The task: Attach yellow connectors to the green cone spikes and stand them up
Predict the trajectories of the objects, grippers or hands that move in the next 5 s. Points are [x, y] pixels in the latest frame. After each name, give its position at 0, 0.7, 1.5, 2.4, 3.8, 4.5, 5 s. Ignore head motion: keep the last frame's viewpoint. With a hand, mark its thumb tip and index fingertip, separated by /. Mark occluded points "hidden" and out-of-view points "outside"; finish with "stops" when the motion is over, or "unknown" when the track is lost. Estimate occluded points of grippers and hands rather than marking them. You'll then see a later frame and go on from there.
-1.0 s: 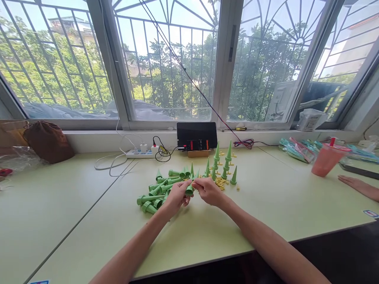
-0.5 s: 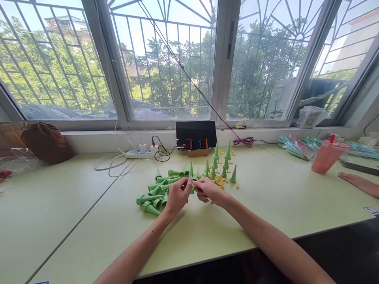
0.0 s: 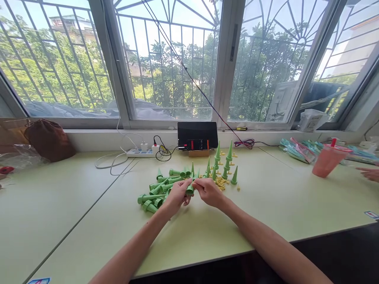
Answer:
green cone spike: [189, 189] [192, 182] [193, 182] [192, 178] [190, 176] stops
left hand: [194, 178]/[192, 188] [194, 178]/[191, 190] [194, 177]/[192, 189] [193, 175]/[193, 181] [197, 180]/[193, 175] stops
right hand: [194, 185]/[200, 192] [192, 180]/[200, 191] [194, 179]/[201, 190] [195, 180]/[199, 188] [196, 182]/[195, 185] stops

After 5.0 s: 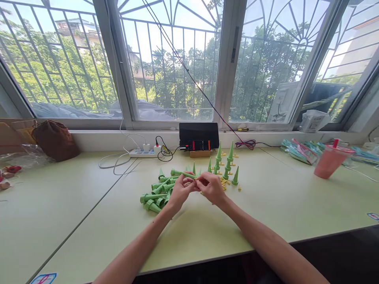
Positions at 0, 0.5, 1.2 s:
right hand: [198, 181]/[197, 185] [198, 180]/[197, 183] [203, 172]/[202, 176]

